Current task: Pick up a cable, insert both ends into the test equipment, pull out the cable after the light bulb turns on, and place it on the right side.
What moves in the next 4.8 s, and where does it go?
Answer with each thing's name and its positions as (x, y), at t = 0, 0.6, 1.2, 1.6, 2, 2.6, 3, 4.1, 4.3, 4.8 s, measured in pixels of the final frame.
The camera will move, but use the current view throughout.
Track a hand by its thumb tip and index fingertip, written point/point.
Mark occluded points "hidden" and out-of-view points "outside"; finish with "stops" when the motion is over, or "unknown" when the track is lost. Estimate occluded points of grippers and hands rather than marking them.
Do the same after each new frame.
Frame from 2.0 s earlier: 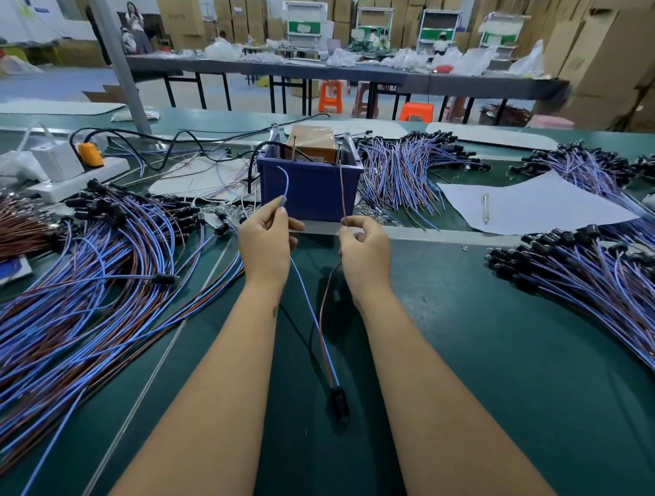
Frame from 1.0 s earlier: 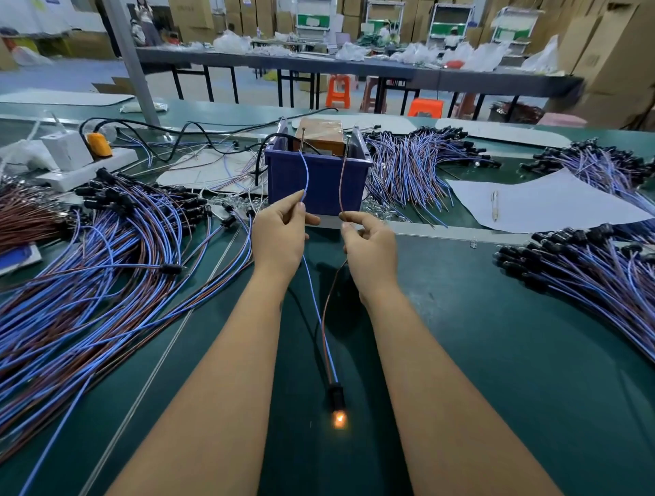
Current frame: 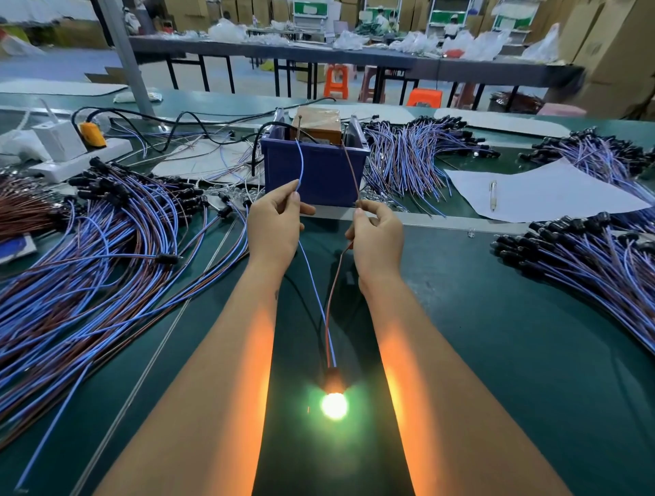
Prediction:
blue and brown cable with bulb socket: (307, 264) (306, 264) (330, 267) (327, 248) (342, 208) (409, 292) (624, 354) hidden hidden hidden
left hand: (291, 193)/(294, 178) (291, 192)/(294, 179) (320, 205)/(328, 199) (290, 196)/(289, 199) (278, 200)/(283, 197) (391, 281)/(396, 276) (601, 375)/(621, 368) (258, 258)/(262, 233) (248, 239)/(234, 230) (221, 228)/(216, 229)
right hand: (361, 208)/(355, 201) (360, 209)/(354, 201) (333, 215)/(321, 199) (297, 230)/(304, 192) (375, 201)/(362, 199) (453, 227)/(432, 248) (604, 236)/(587, 249) (306, 256)/(306, 237) (316, 255)/(312, 246) (313, 255)/(305, 252)

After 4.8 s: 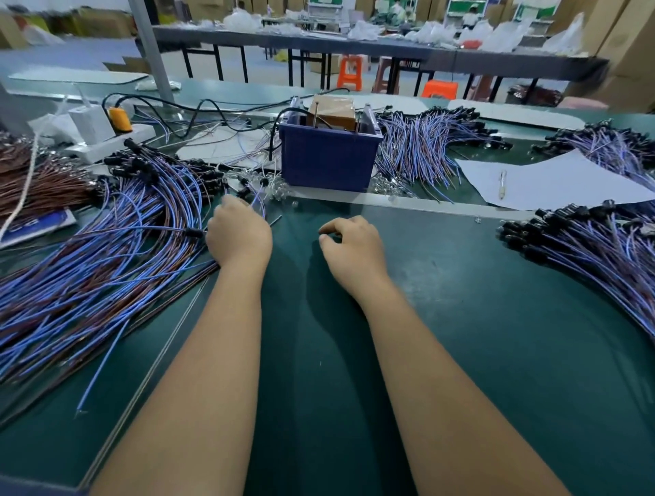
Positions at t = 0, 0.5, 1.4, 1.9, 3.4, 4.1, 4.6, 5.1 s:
blue and brown cable with bulb socket: (217, 258) (352, 200) (338, 226) (352, 244) (315, 242) stops
left hand: (242, 206)/(237, 207) (346, 198)/(353, 197) (329, 200)/(333, 203) (348, 224)/(359, 223) (303, 205)/(306, 200) (307, 206)/(309, 199) (308, 206)/(311, 200) (310, 207)/(315, 198)
right hand: (326, 233)/(319, 231) (361, 205)/(341, 204) (332, 228)/(334, 219) (347, 213)/(345, 211) (368, 203)/(361, 200) (360, 206)/(354, 202) (352, 209)/(347, 206) (353, 209)/(348, 206)

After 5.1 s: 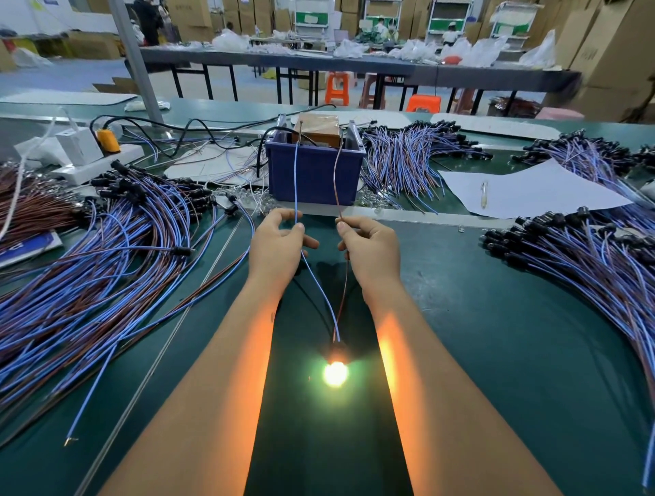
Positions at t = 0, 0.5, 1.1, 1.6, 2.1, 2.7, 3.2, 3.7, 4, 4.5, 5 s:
blue and brown cable with bulb socket: (304, 256) (305, 258) (305, 259) (308, 253) (302, 255) (331, 215) (392, 239) (635, 323) (630, 341) hidden hidden
blue and brown cable with bulb socket: (220, 276) (220, 276) (220, 276) (220, 276) (220, 276) (220, 276) (220, 276) (220, 276) (220, 276) (220, 276) (213, 288)
left hand: (297, 223)/(301, 214) (298, 222)/(303, 213) (299, 221)/(303, 212) (305, 214)/(310, 204) (305, 211)/(313, 209) (272, 202)/(282, 205) (357, 249)/(366, 246) (573, 350)/(640, 331) (564, 349)/(591, 344) (305, 238)/(310, 230) (256, 239)/(245, 232)
right hand: (339, 223)/(334, 221) (339, 222)/(333, 220) (339, 222)/(333, 219) (343, 213)/(338, 208) (323, 220)/(306, 216) (354, 207)/(339, 207) (442, 214)/(410, 230) (587, 230)/(593, 260) (604, 269)/(612, 263) (347, 251)/(344, 237) (326, 251)/(319, 248)

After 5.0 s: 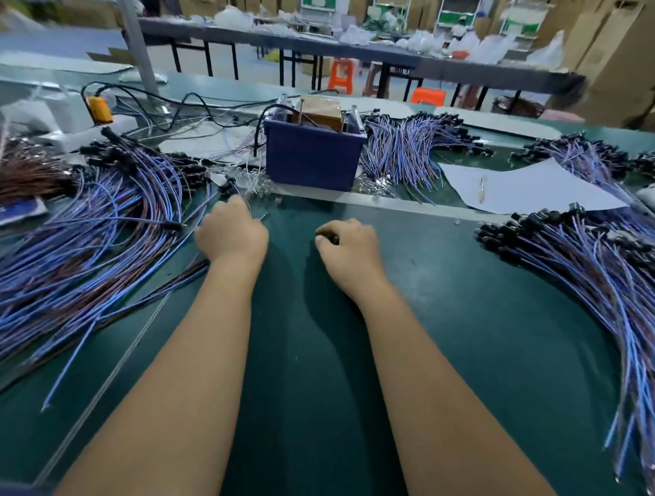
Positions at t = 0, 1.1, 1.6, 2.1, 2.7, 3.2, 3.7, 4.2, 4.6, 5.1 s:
blue and brown cable with bulb socket: (203, 264) (192, 268) (288, 204) (358, 229) (323, 239) (329, 250) (330, 252) (308, 251) (293, 247) (291, 244)
left hand: (249, 219)/(238, 211) (208, 189)/(204, 184) (300, 181)/(317, 177) (342, 225)/(362, 230) (316, 204)/(326, 207) (337, 233)/(330, 216) (338, 236)/(337, 213) (309, 214)/(316, 212) (285, 208)/(291, 205) (278, 207)/(283, 201)
right hand: (320, 234)/(313, 231) (317, 232)/(308, 232) (313, 223)/(296, 221) (354, 194)/(338, 191) (314, 231)/(316, 219) (332, 217)/(327, 222) (331, 222)/(328, 225) (353, 214)/(347, 221) (360, 214)/(354, 221) (355, 206)/(348, 214)

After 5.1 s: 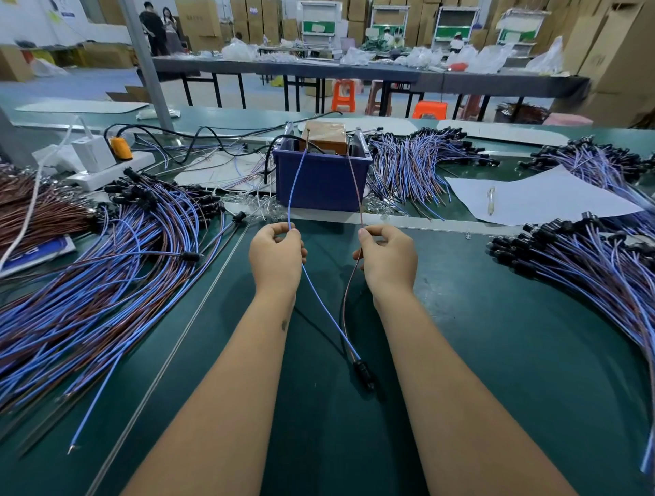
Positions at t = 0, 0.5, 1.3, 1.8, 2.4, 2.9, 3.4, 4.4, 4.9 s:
blue and brown cable with bulb socket: (305, 270) (304, 269) (300, 270) (303, 270) (297, 270) (298, 268) (298, 266) (325, 245) (351, 225)
left hand: (290, 233)/(294, 227) (292, 231)/(295, 227) (288, 225)/(290, 221) (297, 224)/(301, 222) (286, 220)/(289, 218) (286, 221)/(288, 219) (286, 221)/(289, 218) (299, 214)/(303, 225) (285, 214)/(290, 218)
right hand: (364, 228)/(358, 236) (363, 228)/(356, 235) (356, 228)/(351, 234) (355, 229)/(351, 233) (357, 229)/(351, 234) (367, 225)/(360, 233) (373, 225)/(364, 232) (315, 265)/(318, 213) (398, 214)/(380, 219)

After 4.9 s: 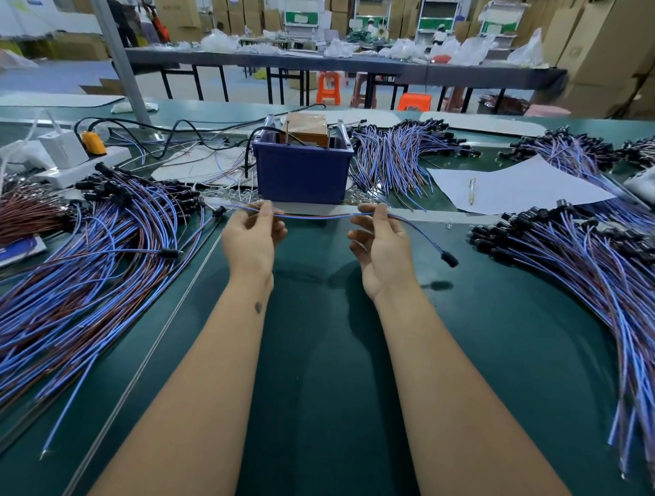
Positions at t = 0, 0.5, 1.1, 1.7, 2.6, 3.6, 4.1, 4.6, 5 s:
blue and brown cable with bulb socket: (333, 217) (381, 273) (626, 336) hidden hidden hidden hidden hidden hidden
blue and brown cable with bulb socket: hidden hidden hidden hidden (183, 273) (334, 218) (326, 270) (325, 268) (331, 259)
left hand: (266, 207)/(270, 211) (354, 247)/(361, 242) (564, 350)/(592, 348) (358, 266)/(370, 264) (231, 238)/(220, 236) (335, 225)/(356, 259) (311, 223)/(321, 231) (322, 236)/(320, 225) (333, 238)/(334, 223)
right hand: (379, 205)/(360, 210) (405, 217)/(390, 236) (591, 247)/(586, 235) (379, 247)/(368, 229) (312, 251)/(300, 251) (360, 208)/(337, 214) (313, 251)/(316, 231) (327, 224)/(323, 229) (327, 218)/(323, 217)

